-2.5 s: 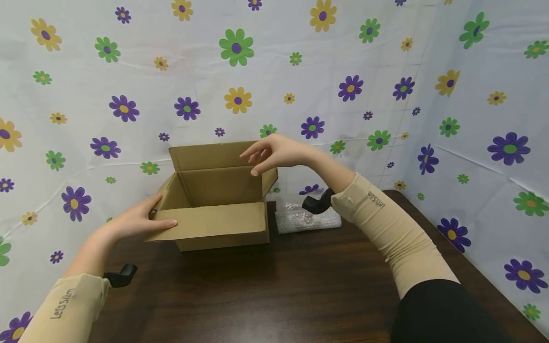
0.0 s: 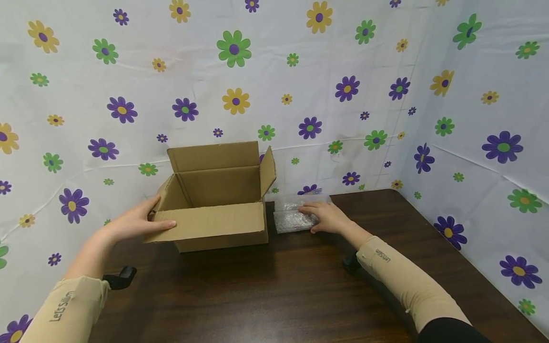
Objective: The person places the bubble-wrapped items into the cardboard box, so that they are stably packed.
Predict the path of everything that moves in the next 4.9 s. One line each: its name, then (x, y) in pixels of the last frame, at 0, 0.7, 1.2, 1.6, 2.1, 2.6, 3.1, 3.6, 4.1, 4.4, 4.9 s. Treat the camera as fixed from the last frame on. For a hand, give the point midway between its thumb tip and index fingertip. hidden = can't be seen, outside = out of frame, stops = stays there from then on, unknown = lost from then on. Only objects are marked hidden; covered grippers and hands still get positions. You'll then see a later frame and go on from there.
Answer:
bubble-wrapped long item: (305, 219) (307, 216) (307, 209) (309, 205) (315, 189) (317, 172) (316, 158) (311, 141) (295, 134) (279, 136) (249, 143)
right hand: (304, 222) (305, 219) (308, 210) (309, 207) (311, 187) (316, 170) (315, 155) (310, 138) (292, 130) (276, 132) (246, 139)

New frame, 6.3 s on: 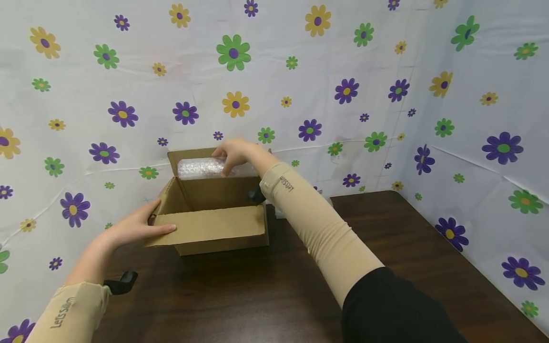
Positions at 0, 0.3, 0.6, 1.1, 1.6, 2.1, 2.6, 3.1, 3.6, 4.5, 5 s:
bubble-wrapped long item: (219, 168) (218, 172) (218, 173) (219, 176) (223, 194) (228, 202) stops
right hand: (214, 165) (213, 170) (213, 172) (214, 174) (217, 176) (218, 176) (226, 175) (261, 162) (291, 176) (297, 203) (296, 204)

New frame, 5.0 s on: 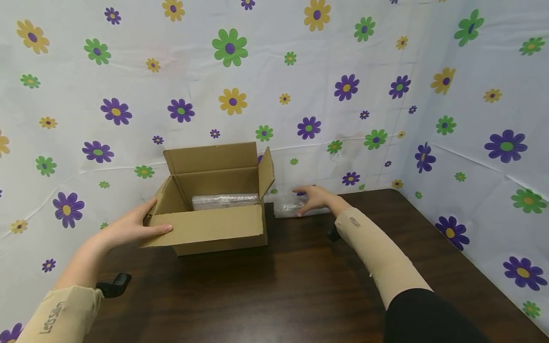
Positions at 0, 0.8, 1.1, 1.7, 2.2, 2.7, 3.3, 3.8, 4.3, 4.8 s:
bubble-wrapped pale item: (302, 206) (301, 205) (301, 205) (302, 205) (302, 205) (304, 199) (311, 190) (316, 181) (315, 175) (316, 162)
right hand: (295, 203) (292, 206) (292, 207) (293, 208) (294, 207) (296, 200) (303, 190) (306, 181) (305, 175) (305, 160)

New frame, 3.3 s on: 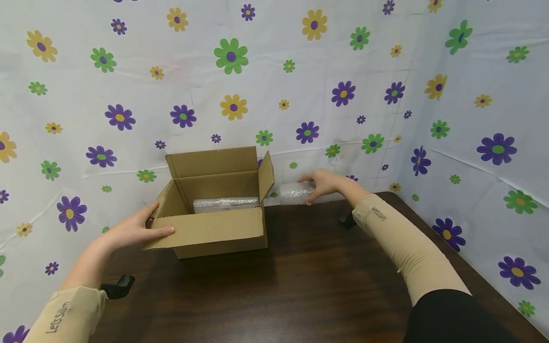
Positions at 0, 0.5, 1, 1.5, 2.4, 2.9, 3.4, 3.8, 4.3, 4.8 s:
bubble-wrapped pale item: (310, 192) (314, 183) (313, 177) (313, 165) (307, 145) (282, 145) (247, 151) (223, 163) (214, 175) (214, 190)
right hand: (302, 193) (305, 184) (304, 178) (304, 164) (295, 139) (269, 141) (236, 148) (213, 159) (202, 175) (202, 189)

